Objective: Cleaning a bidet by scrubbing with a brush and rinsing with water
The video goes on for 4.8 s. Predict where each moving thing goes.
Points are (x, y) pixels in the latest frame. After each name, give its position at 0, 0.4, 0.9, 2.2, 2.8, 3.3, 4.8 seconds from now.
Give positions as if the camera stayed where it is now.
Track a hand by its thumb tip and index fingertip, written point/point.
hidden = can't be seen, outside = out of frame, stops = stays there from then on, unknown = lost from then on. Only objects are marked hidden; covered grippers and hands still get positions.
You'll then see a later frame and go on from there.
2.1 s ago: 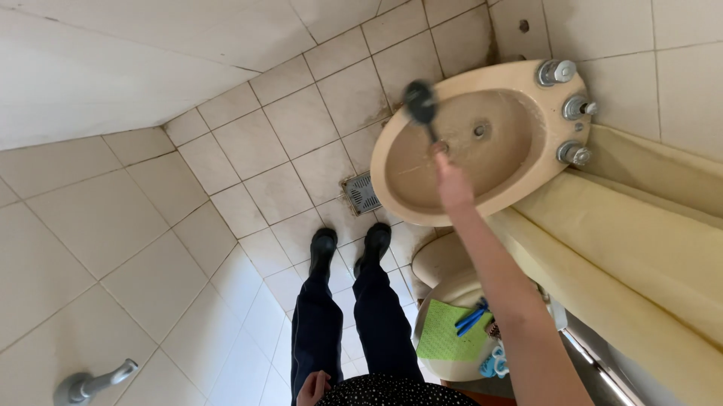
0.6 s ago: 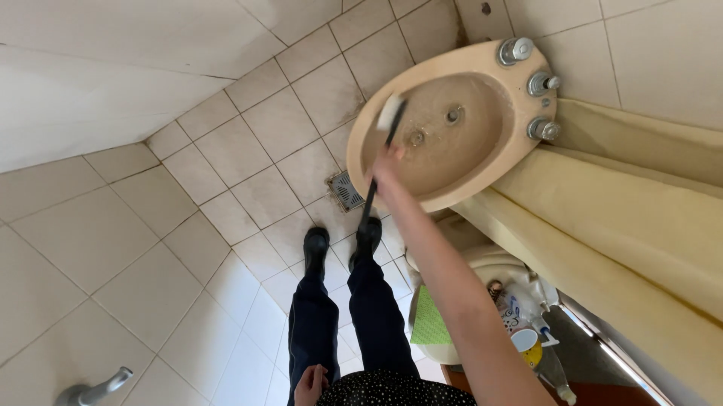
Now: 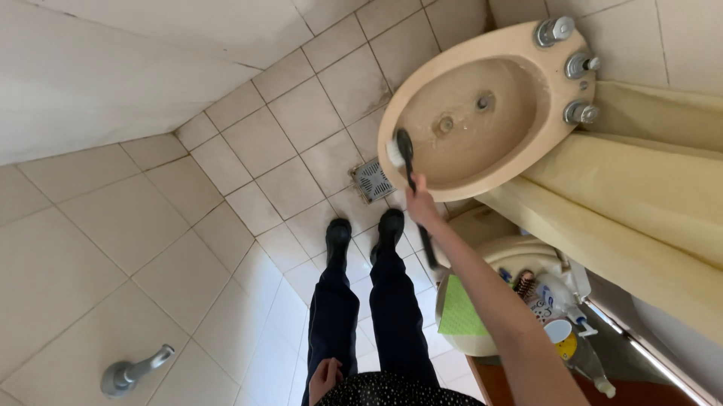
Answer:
black long-handled scrub brush with white bristles: (413, 188) (428, 202) (501, 167) (445, 199) (453, 203) (516, 182) (419, 164)
left hand: (334, 358)/(342, 367) (330, 358)/(339, 365) (337, 357)/(346, 365) (339, 353)/(347, 363) (338, 353)/(347, 363) (340, 352)/(348, 363) (346, 349)/(355, 361)
right hand: (410, 186)/(410, 179) (427, 200)/(422, 201) (501, 173)/(502, 165) (447, 208)/(441, 198) (459, 214)/(449, 201) (522, 195)/(520, 195) (415, 163)/(416, 156)

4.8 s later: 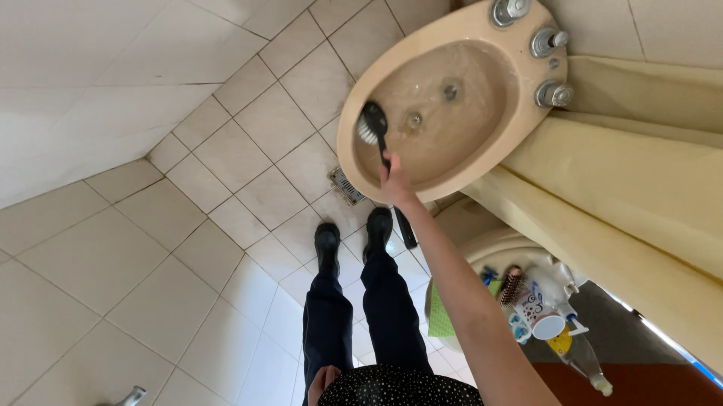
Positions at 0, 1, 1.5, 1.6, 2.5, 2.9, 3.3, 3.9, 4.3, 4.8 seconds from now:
black long-handled scrub brush with white bristles: (387, 166) (389, 230) (383, 236) (347, 229) (391, 123) (435, 83) (353, 220) (385, 210) (324, 234) (387, 227)
left hand: (331, 365)/(341, 376) (310, 375)/(321, 383) (312, 374)/(323, 382) (312, 374)/(323, 381) (329, 363)/(341, 371) (331, 360)/(343, 370) (332, 339)/(344, 345) (358, 301)/(358, 298) (303, 315)/(323, 310) (364, 286)/(369, 285)
right hand: (382, 166)/(384, 157) (385, 240)/(386, 222) (377, 243)/(379, 230) (343, 242)/(344, 224) (418, 143)/(375, 119) (432, 98)/(434, 73) (351, 222)/(348, 206) (375, 212)/(391, 192) (319, 225)/(332, 207) (376, 228)/(396, 211)

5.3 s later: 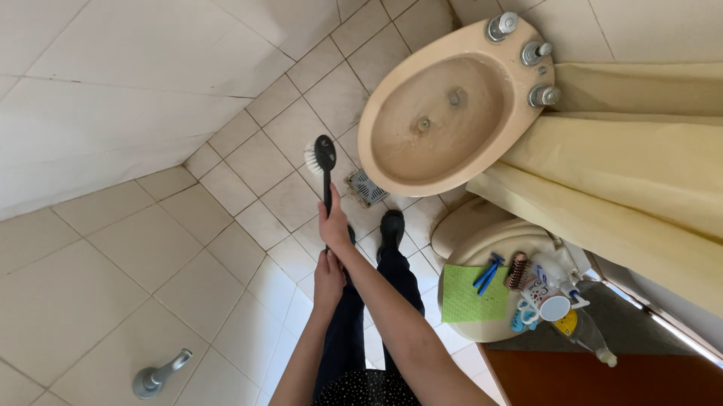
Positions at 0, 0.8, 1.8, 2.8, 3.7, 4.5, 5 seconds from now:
black long-handled scrub brush with white bristles: (328, 203) (401, 201) (377, 199) (387, 204) stops
left hand: (328, 252)/(340, 261) (377, 264)/(388, 273) (366, 260)/(380, 266) (379, 262)/(394, 267) stops
right hand: (317, 203)/(329, 183) (439, 195)/(439, 187) (536, 113)/(550, 95) (531, 100)/(547, 97) (541, 86)/(562, 115) (533, 101)/(551, 103) (538, 110)/(554, 99)

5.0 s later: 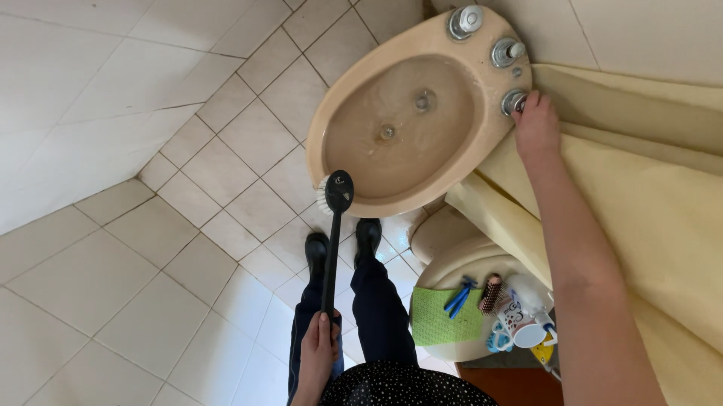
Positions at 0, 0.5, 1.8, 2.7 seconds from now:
black long-handled scrub brush with white bristles: (333, 244) (341, 245) (386, 268) outside
chrome tap knob: (517, 104) (515, 101) (536, 121) (536, 121)
left hand: (325, 314)/(341, 317) (331, 315)/(348, 317) (372, 399)/(356, 359) outside
right hand: (513, 112)/(532, 99) (509, 110)/(534, 93) (355, 295)/(350, 288) outside

